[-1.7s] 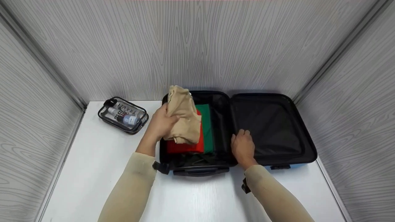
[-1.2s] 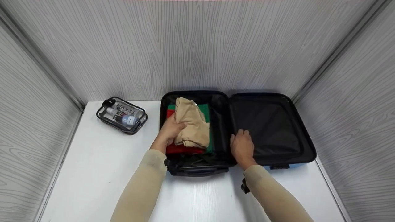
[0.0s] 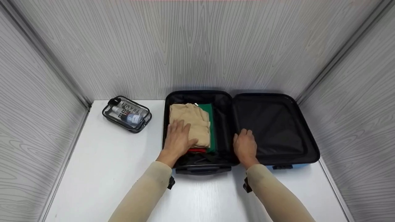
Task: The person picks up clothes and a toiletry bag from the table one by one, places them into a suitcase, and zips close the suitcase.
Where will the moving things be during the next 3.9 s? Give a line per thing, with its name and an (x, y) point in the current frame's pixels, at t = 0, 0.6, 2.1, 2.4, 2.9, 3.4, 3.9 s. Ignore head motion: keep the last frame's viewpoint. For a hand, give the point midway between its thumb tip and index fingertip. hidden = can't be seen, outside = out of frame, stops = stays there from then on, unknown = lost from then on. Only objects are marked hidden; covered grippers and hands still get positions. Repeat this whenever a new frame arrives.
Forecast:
clear toiletry bag with black trim: (127, 114) (127, 114) (127, 114) (126, 112) (127, 114) (133, 125) (141, 139)
left hand: (190, 128) (186, 132) (141, 119) (143, 123) (141, 127) (142, 135) (144, 148)

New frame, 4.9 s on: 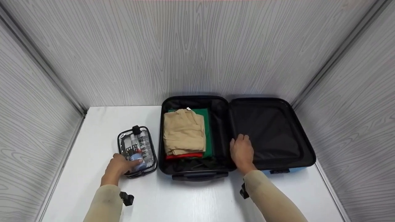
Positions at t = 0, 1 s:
clear toiletry bag with black trim: (137, 152) (132, 140)
left hand: (127, 155) (120, 137)

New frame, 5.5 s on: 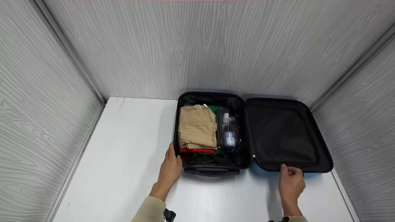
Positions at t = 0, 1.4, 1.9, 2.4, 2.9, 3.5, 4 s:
blue hard-shell suitcase: (249, 134) (250, 134) (251, 133) (254, 130) (255, 125) (253, 122) (250, 122)
right hand: (283, 164) (283, 164) (286, 161) (291, 157) (292, 151) (283, 151) (280, 149)

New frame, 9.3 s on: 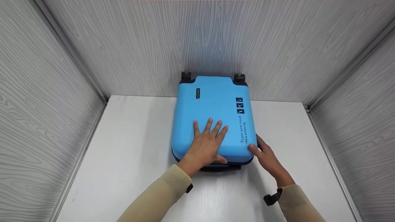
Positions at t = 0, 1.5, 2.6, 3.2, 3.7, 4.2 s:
right hand: (248, 135) (254, 150) (250, 162) (247, 164) stops

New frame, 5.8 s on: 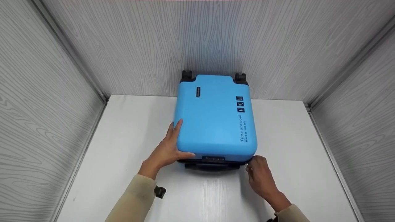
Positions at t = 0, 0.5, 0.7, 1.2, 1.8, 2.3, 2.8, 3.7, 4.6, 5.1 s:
left hand: (186, 133) (185, 133) (185, 133) (185, 133) (185, 133) (185, 133) (185, 133) (185, 133) (183, 125) (183, 118)
right hand: (246, 164) (237, 165) (234, 166) (221, 166) (210, 166) (199, 167) (194, 166) (183, 167) (216, 150) (236, 128)

